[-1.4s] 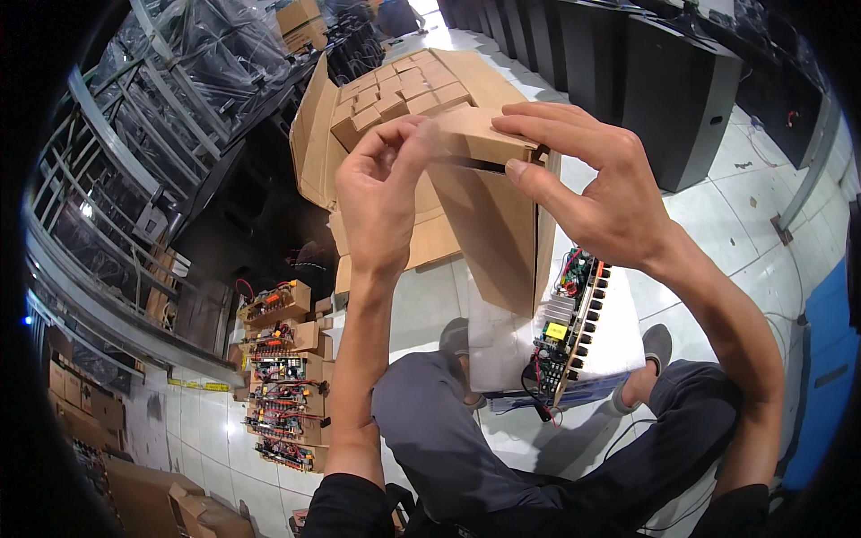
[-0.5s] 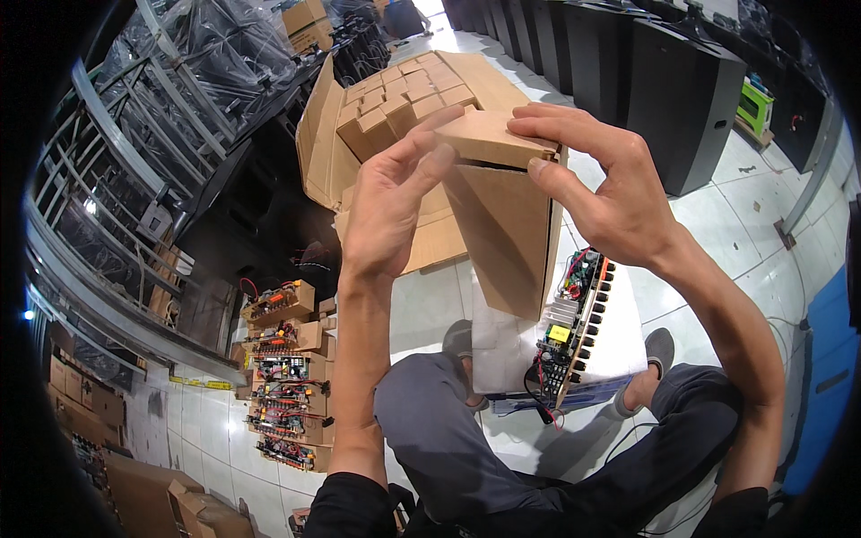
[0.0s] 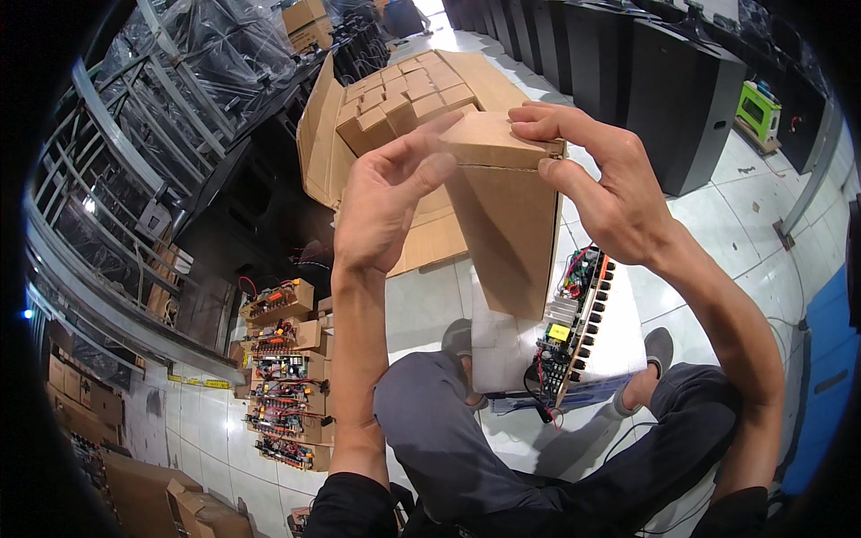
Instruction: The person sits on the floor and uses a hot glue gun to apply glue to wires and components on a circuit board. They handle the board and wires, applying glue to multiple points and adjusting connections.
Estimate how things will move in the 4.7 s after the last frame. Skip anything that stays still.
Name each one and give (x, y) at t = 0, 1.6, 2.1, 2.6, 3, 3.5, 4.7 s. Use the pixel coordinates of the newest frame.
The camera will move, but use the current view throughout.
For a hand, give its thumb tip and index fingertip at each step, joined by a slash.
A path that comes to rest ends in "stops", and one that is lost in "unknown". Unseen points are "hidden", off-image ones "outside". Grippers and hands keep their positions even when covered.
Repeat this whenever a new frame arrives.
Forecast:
narrow brown cardboard box: (507, 208) (556, 203) (362, 222) (362, 337) (359, 343) (362, 333) (379, 337)
left hand: (449, 162)/(455, 144) (543, 262)/(517, 167) (345, 242)/(297, 205) (349, 327)/(333, 327) (386, 373)/(363, 355) (379, 374)/(360, 350) (537, 248)/(532, 239)

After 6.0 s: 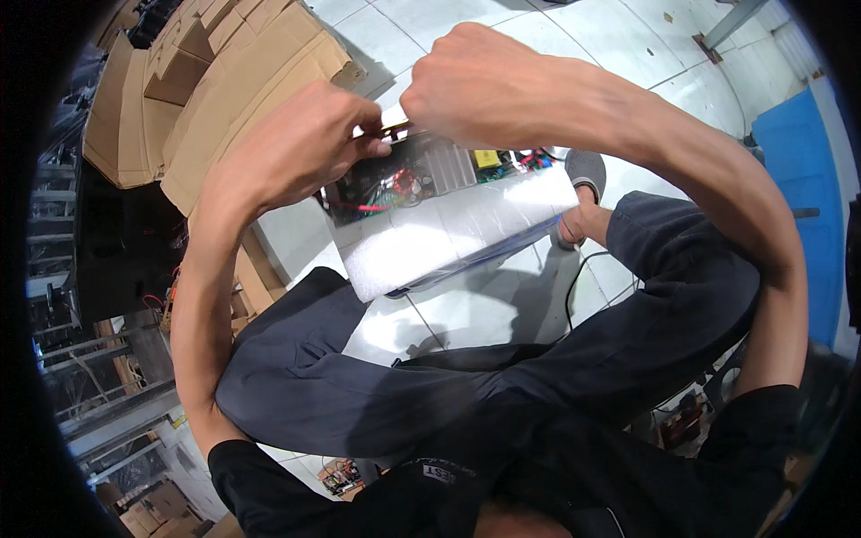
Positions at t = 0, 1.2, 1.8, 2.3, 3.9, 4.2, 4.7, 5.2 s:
amplifier circuit board with knobs and wires: (437, 168) (451, 175) (444, 176) (443, 173) (426, 159) stops
teal hot glue gun: hidden hidden hidden hidden (716, 262) (716, 254) (723, 253) (729, 288)
left hand: (379, 145)/(364, 134) (480, 126)/(469, 102) (485, 118)/(469, 112) (486, 121)/(465, 116) (450, 108)/(435, 118) stops
right hand: (450, 111)/(452, 107) (522, 111)/(497, 100) (497, 114)/(512, 107) (503, 112)/(506, 111) (723, 281)/(724, 290) (699, 266)/(712, 275) (712, 260)/(713, 268) (713, 291)/(715, 300)

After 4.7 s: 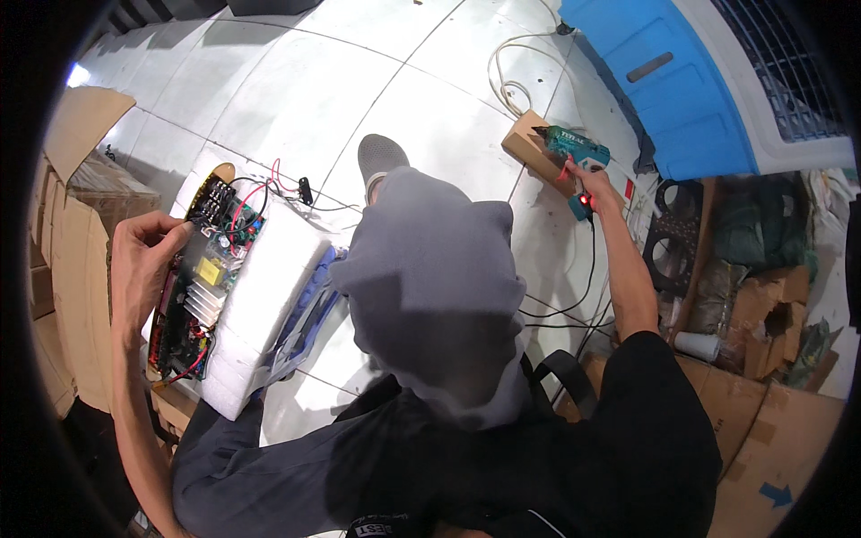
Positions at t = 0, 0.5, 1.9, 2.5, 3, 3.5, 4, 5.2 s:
amplifier circuit board with knobs and wires: (198, 282) (199, 282) (248, 314) (260, 304) stops
teal hot glue gun: (576, 152) (602, 180) (805, 263) (342, 274) (334, 254) (341, 241) (342, 241) (344, 234)
left hand: (185, 227)/(185, 239) (185, 225)/(184, 238) (215, 219)/(215, 220) (230, 211)/(232, 199) stops
right hand: (568, 163)/(575, 169) (587, 192)/(594, 199) (829, 327)/(822, 184) (376, 329)/(357, 267) (362, 292)/(355, 271) (362, 276)/(370, 268) stops

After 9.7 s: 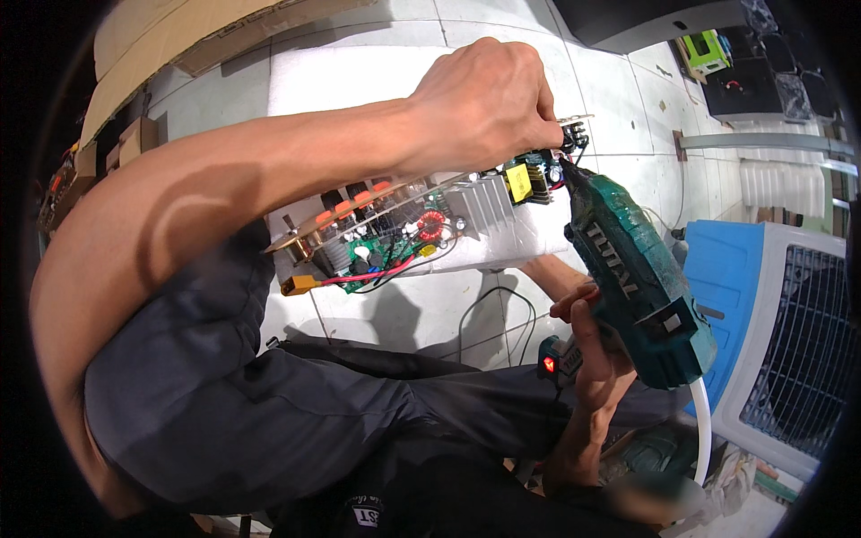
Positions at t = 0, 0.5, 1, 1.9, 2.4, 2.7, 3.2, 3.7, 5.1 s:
amplifier circuit board with knobs and wires: (441, 202) (443, 202) (443, 202) (462, 179) (458, 158) (430, 172) (412, 145) (377, 146) (441, 139)
left hand: (552, 132)/(530, 122) (549, 135)/(536, 128) (549, 136)/(535, 128) (536, 78)/(511, 70) (518, 123)/(533, 110) (534, 129)/(531, 97) (534, 110)/(518, 93) (517, 131)/(503, 97) (411, 256)/(439, 241)
right hand: (578, 305)/(579, 296) (580, 303)/(583, 292) (577, 302)/(580, 292) (599, 326)/(597, 282) (597, 319)/(586, 279) (605, 322)/(595, 279) (612, 319)/(595, 280) (617, 318)/(593, 280) (615, 314)/(586, 281)

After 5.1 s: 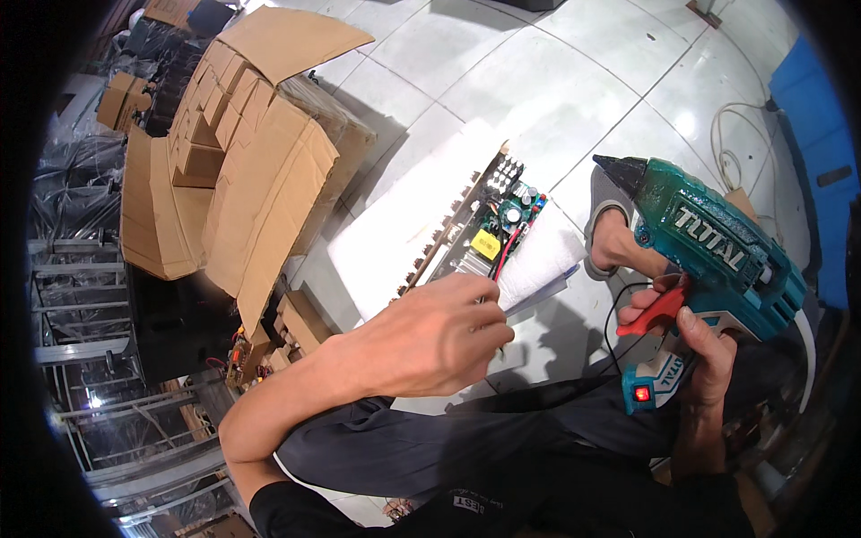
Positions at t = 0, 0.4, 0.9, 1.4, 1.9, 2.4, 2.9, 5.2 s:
amplifier circuit board with knobs and wires: (464, 253) (471, 233) (487, 219) (488, 214) (488, 227) (483, 230) (476, 232) (474, 232)
teal hot glue gun: (706, 253) (703, 253) (700, 254) (694, 255) (658, 265) (624, 264) (625, 257) (624, 255)
left hand: (488, 342)/(500, 325) (500, 258)/(488, 252) (511, 236)/(497, 244) (520, 217)/(500, 231) (486, 242)/(471, 250) (490, 246)/(492, 268) (500, 254)/(500, 272) (499, 260)/(499, 269)
right hand: (685, 309)/(661, 277) (680, 312)/(660, 275) (673, 317)/(654, 276) (669, 320)/(649, 278) (634, 329)/(622, 287) (606, 324)/(594, 285) (605, 313)/(597, 295) (602, 309)/(598, 291)

